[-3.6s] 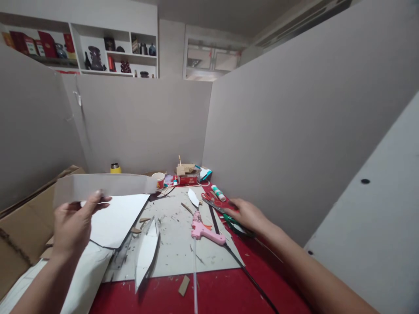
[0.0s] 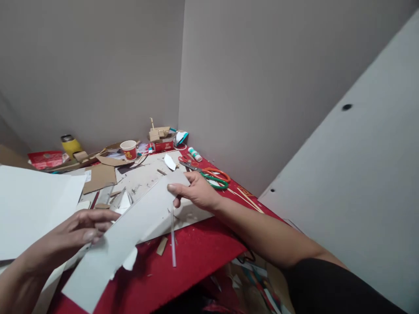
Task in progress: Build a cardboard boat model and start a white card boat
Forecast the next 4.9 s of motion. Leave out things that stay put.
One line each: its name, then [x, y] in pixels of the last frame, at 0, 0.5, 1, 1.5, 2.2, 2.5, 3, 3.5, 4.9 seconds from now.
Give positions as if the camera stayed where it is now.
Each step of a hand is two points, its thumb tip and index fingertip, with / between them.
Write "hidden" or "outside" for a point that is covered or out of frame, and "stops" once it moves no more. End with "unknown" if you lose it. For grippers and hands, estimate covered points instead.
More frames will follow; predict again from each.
green and red handled scissors: [204, 174] [201, 175] [203, 173] [166, 213] [138, 227] [137, 231] [136, 237] [154, 220] [128, 208]
white card strip: [131, 234] [98, 200] [81, 195] [43, 200] [47, 203] [47, 205] [47, 205] [17, 202] outside
right hand: [167, 188]/[170, 192] [203, 174]/[203, 173] [210, 175]/[216, 174] [171, 223]/[167, 206] [149, 240]/[150, 230] [144, 243]/[151, 238] [142, 244]/[150, 242] [153, 226]/[163, 229] [146, 213]/[138, 204]

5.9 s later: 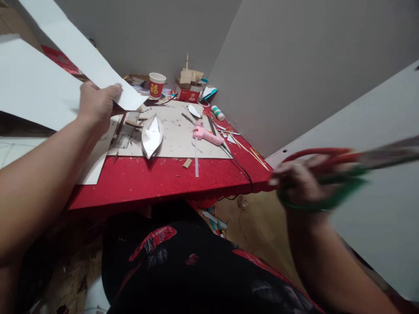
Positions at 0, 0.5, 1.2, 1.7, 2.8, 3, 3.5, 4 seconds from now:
green and red handled scissors: [281, 142] [274, 167] [274, 164] [273, 165] [264, 165] [260, 167] [262, 125] [214, 51]
white card strip: [85, 54] [109, 69] [120, 78] [111, 69] [108, 60] [111, 63] [127, 82] [123, 86]
left hand: [126, 86]/[117, 88] [129, 98]/[134, 98] [139, 101]/[136, 104] [137, 100]/[135, 98] [136, 95]/[137, 93] [137, 97]/[137, 96] [143, 99]/[145, 107] [136, 103]/[136, 102]

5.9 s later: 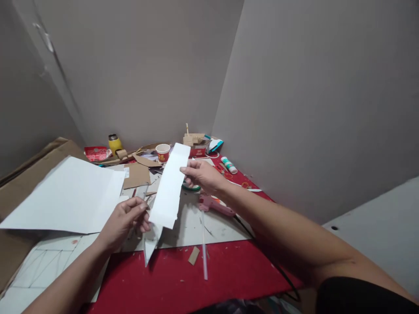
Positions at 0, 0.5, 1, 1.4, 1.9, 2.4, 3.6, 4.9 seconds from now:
white card strip: [170, 187] [133, 193] [115, 184] [188, 214] [198, 202] [198, 204] [197, 213] [201, 217]
large white card sheet: [71, 198] [71, 198] [71, 198] [71, 198] [71, 198] [71, 198] [71, 198] [102, 207]
clear plastic ruler: hidden hidden hidden hidden [138, 216] [138, 204] [187, 213] [197, 216]
left hand: [149, 204]/[150, 209] [136, 194]/[134, 197] [119, 186]/[120, 192] [141, 199]/[143, 211] [138, 212]/[135, 205] [143, 195]/[138, 192] [192, 184]/[191, 192] [70, 199]/[54, 201]
right hand: [177, 171]/[183, 174] [235, 163]/[237, 169] [215, 199]/[210, 201] [189, 206]/[191, 218] [199, 196]/[201, 206] [199, 197]/[201, 209] [200, 197]/[198, 211] [195, 207]/[189, 209]

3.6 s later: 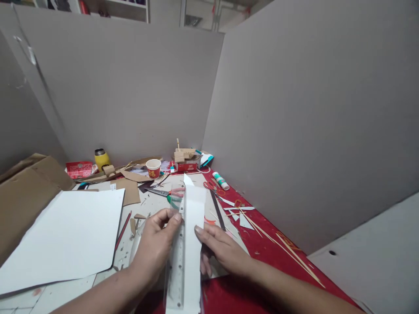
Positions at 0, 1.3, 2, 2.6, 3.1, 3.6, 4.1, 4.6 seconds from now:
white card strip: [191, 249] [194, 252] [193, 250] [194, 252] [194, 254] [191, 249] [192, 273] [192, 262]
large white card sheet: [69, 237] [77, 237] [31, 237] [31, 235] [78, 238] stops
clear plastic ruler: [178, 249] [191, 249] [190, 249] [190, 251] [190, 252] [185, 247] [187, 259] [187, 248]
left hand: [183, 214]/[182, 222] [36, 233]/[14, 237] outside outside [71, 224]/[69, 205] [189, 241]/[195, 245] [193, 253]/[197, 257] [194, 252]/[192, 266]
right hand: [193, 228]/[191, 243] [187, 240]/[181, 240] [187, 243]/[182, 245] [186, 245]/[182, 247] [187, 246]/[186, 253] [188, 247]/[179, 246] [190, 238]/[185, 243] [189, 241]/[182, 239]

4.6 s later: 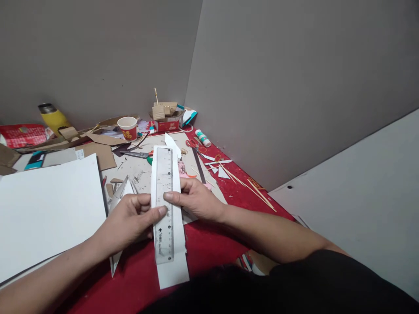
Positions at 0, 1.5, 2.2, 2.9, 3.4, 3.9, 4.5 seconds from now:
white card strip: [169, 216] [167, 219] [169, 223] [173, 234] [156, 197] [41, 137] outside
clear plastic ruler: [164, 205] [171, 203] [171, 208] [174, 220] [153, 185] [37, 135] outside
left hand: [170, 207]/[169, 220] [177, 219]/[180, 228] [178, 223]/[184, 223] [177, 235]/[174, 246] [163, 206]/[169, 208] [83, 144]/[86, 151] [48, 141]/[63, 146]
right hand: [166, 197]/[159, 197] [171, 185]/[168, 187] [169, 193]/[166, 190] [171, 190]/[167, 187] [180, 171]/[169, 177] [219, 140]/[212, 139] [163, 165]/[159, 161]

